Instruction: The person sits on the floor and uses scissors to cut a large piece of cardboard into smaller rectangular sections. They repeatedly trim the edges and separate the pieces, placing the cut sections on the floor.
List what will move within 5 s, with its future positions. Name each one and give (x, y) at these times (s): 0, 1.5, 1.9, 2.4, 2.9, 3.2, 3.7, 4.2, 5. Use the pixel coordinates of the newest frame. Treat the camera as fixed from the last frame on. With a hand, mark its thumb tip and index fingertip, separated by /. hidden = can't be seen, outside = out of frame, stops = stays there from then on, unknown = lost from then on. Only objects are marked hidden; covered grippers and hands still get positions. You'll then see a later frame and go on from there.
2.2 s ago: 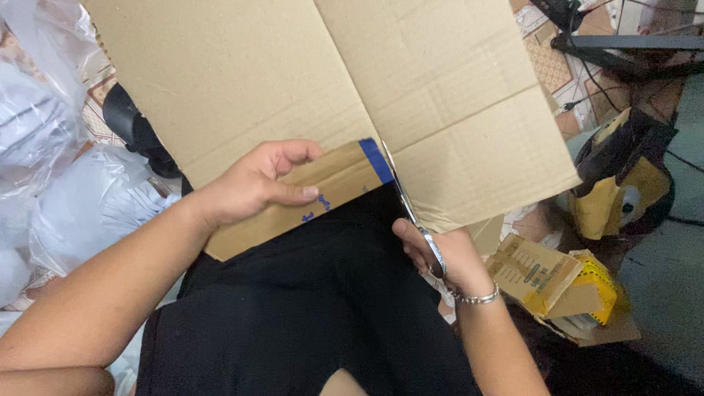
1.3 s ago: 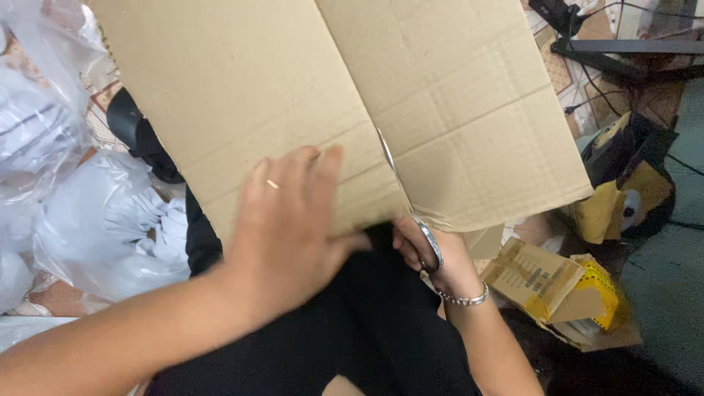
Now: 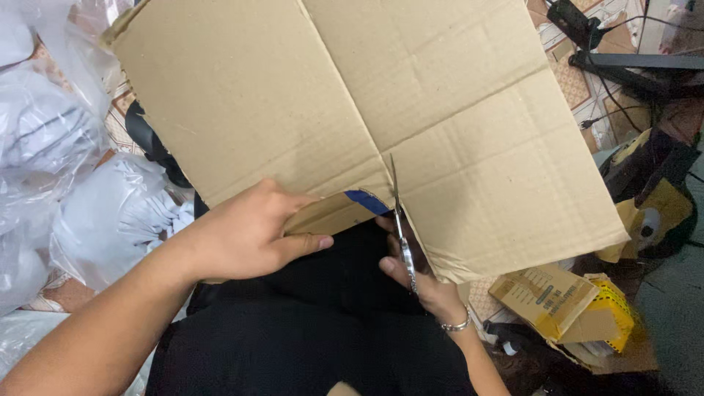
metal scissors: (403, 236) (417, 240) (424, 241) (493, 337) (433, 204) (422, 206) (424, 209) (398, 183) (382, 183)
large plain cardboard sheet: (391, 121) (385, 125) (404, 125) (349, 68) (359, 64) (374, 68) (373, 73) (366, 81) (348, 74)
left hand: (328, 248)/(328, 226) (302, 224)/(343, 182) (303, 218)/(353, 183) (334, 179)/(328, 128) (332, 176)/(338, 127) (309, 193)/(310, 136) (306, 201)/(312, 140) (300, 211)/(324, 165) (285, 234)/(306, 179)
right hand: (381, 262)/(386, 226) (407, 245)/(404, 208) (423, 251)/(419, 241) (500, 393)/(482, 357) (461, 214)/(427, 248) (445, 199)/(425, 245) (447, 213)/(428, 247) (401, 180)/(396, 216) (385, 188)/(390, 228)

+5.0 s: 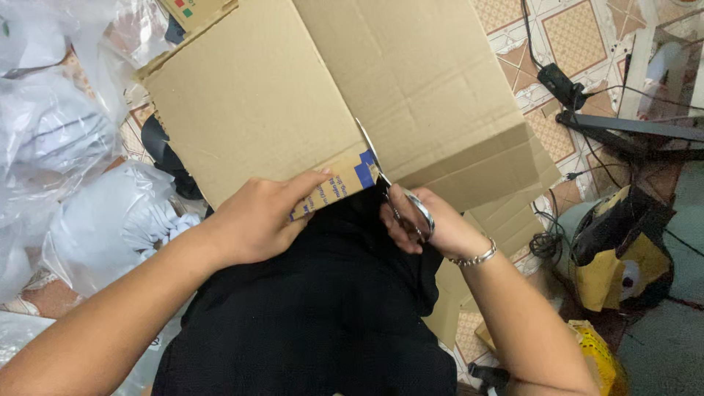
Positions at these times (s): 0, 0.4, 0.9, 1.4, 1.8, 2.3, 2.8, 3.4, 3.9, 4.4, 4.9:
metal scissors: (389, 185) (389, 183) (408, 253) (421, 229) (428, 217) (422, 201) (421, 198) (405, 213) (399, 205) (400, 201) (397, 207)
large plain cardboard sheet: (368, 88) (362, 85) (392, 145) (443, 130) (427, 124) (423, 116) (428, 134) (425, 138) (417, 143) (418, 144) (412, 147)
left hand: (301, 223)/(325, 173) (301, 206)/(314, 168) (313, 263)/(339, 217) (362, 171)/(394, 138) (347, 174)/(376, 139) (328, 176)/(365, 137) (323, 203)/(365, 166) (312, 209)/(360, 169) (299, 218)/(359, 184) (291, 223)/(352, 192) (285, 222)/(345, 187)
right hand: (393, 187)/(395, 228) (395, 182)/(392, 220) (401, 253)/(409, 295) (414, 214)/(403, 247) (427, 195)/(409, 237) (422, 196)/(416, 239) (437, 180)/(418, 242) (397, 207)/(401, 242) (404, 198)/(391, 236) (417, 201)/(392, 239) (391, 206)/(389, 241)

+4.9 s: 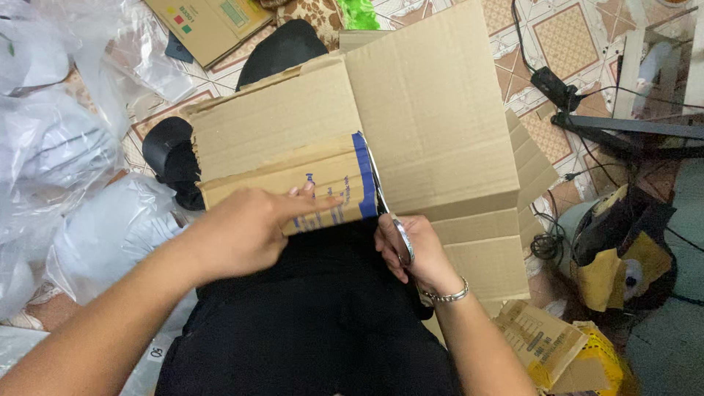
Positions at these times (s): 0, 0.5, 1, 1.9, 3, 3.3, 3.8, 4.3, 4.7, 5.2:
metal scissors: (388, 215) (397, 206) (392, 206) (391, 205) (385, 187) (381, 186) (373, 167) (389, 175) (557, 233) (519, 285)
large plain cardboard sheet: (396, 154) (416, 167) (416, 171) (417, 179) (416, 181) (419, 171) (440, 173) (516, 198) stops
cardboard piece with blue print: hidden hidden hidden hidden hidden hidden hidden (291, 183) (191, 46) (457, 57)
left hand: (279, 232)/(335, 195) (286, 234)/(329, 210) (276, 247)/(324, 219) (278, 257)/(312, 224) (281, 269)/(316, 248) (284, 268)/(317, 245) (276, 268)/(317, 248) (269, 264)/(307, 247) (216, 134)/(198, 106) (454, 87)/(499, 82)
right hand: (382, 213)/(383, 249) (401, 187)/(377, 234) (389, 202)/(389, 248) (397, 197)/(385, 237) (385, 179)/(390, 229) (367, 180)/(383, 229) (360, 168)/(379, 220) (381, 190)/(393, 222) (537, 217)/(546, 206) (497, 285)/(504, 279)

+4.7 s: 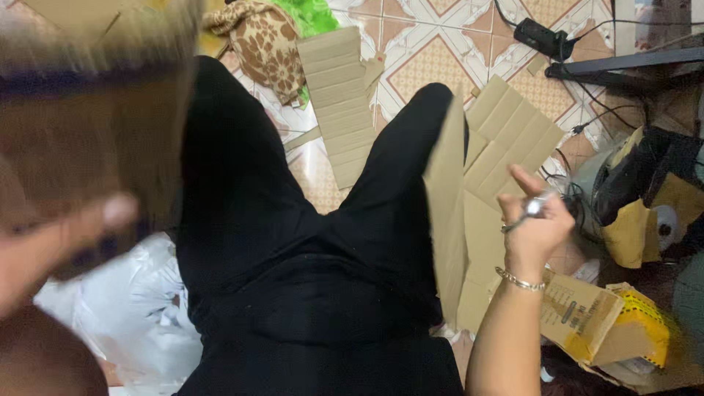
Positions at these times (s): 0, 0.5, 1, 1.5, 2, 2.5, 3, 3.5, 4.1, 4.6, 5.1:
metal scissors: (532, 207) (520, 261) (527, 226) (533, 192) (535, 205) (484, 122) (486, 74) (499, 44) (556, 33) (561, 34) (574, 33)
large plain cardboard sheet: (449, 209) (449, 209) (458, 79) (393, 79) (399, 78) (399, 27) (414, 87) (409, 78) (435, 66) (438, 71) (454, 53)
cardboard piece with blue print: (99, 132) (375, 25) (432, 155) stops
creased cardboard rectangle: (339, 105) (339, 105) (339, 105) (347, 78) (348, 81) (336, 138) stops
narrow cardboard strip: hidden hidden hidden hidden (340, 115) (277, 20) (365, 31) (352, 36) (380, 0) (383, 9) (313, 14)
left hand: (135, 212)/(121, 186) (384, 84)/(427, 67) (339, 132)/(338, 129) (356, 128)/(355, 119) (331, 118)/(333, 111) (280, 52)/(275, 47) (334, 65)/(329, 73) (330, 70)/(333, 72) (350, 62)/(351, 15) (355, 72)/(359, 14) (310, 59)/(308, 40)
right hand: (506, 195)/(516, 179) (497, 265)/(504, 258) (507, 213)/(515, 220) (489, 192)/(508, 200) (488, 196)/(512, 202) (455, 132)/(481, 145) (459, 87)/(490, 101) (460, 55)/(497, 75) (506, 41)/(529, 70) (510, 46)/(533, 72) (524, 44)/(544, 73)

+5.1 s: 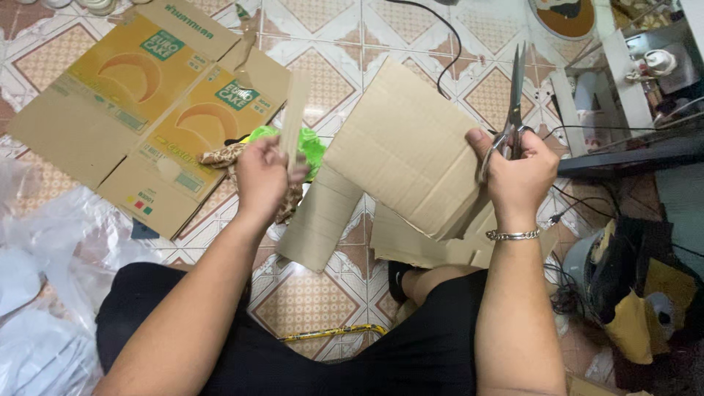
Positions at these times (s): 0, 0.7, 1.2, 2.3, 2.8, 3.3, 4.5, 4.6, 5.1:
metal scissors: (513, 123) (473, 132) (515, 139) (513, 114) (376, 193) (386, 175) (384, 170) (384, 170) (376, 173)
large plain cardboard sheet: (407, 152) (403, 184) (404, 111) (220, 86) (205, 94) (206, 117) (218, 112) (217, 113) (241, 121)
left hand: (292, 154)/(290, 139) (334, 157)/(357, 168) (285, 118)/(297, 123) (297, 126)/(309, 129) (277, 119)/(293, 114) (316, 149)/(324, 142) (311, 142)/(319, 139) (311, 143)/(318, 138) (295, 140)/(313, 141)
right hand: (474, 134)/(496, 155) (445, 153)/(480, 166) (474, 133)/(504, 118) (479, 124)/(471, 143) (366, 207)/(360, 205) (373, 173)/(357, 185) (372, 171)/(370, 203) (376, 169)/(372, 204) (356, 179)/(363, 208)

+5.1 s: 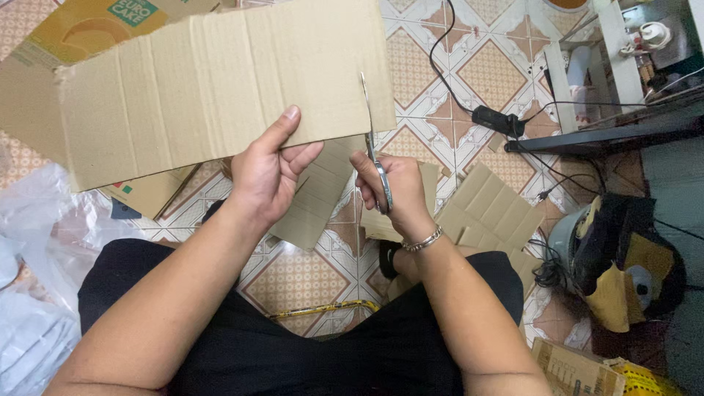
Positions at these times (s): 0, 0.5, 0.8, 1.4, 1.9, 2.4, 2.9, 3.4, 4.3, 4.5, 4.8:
metal scissors: (373, 148) (366, 162) (361, 165) (446, 118) (411, 118) (389, 148) (392, 140) (394, 134) (402, 127) (394, 127) (389, 126)
large plain cardboard sheet: (229, 93) (174, 76) (149, 69) (183, 70) (241, 77) (186, 77) (199, 89) (204, 94) (202, 97) (202, 91) (203, 82)
left hand: (288, 113)/(307, 116) (275, 105)/(282, 105) (261, 97)/(268, 98) (296, 114)/(308, 128) (304, 115)/(319, 122) (304, 120)/(323, 131) (315, 132)/(334, 139) (322, 139)/(336, 145) (331, 145)/(340, 149) (327, 142)/(339, 150) (319, 134)/(334, 151)
right hand: (353, 155)/(360, 186) (357, 154)/(360, 194) (368, 162)/(354, 204) (474, 154)/(404, 157) (401, 152)/(385, 123) (397, 150)/(362, 171) (391, 148)/(372, 180) (398, 133)/(374, 177) (409, 127)/(362, 129) (393, 129)/(371, 169) (384, 128)/(373, 166)

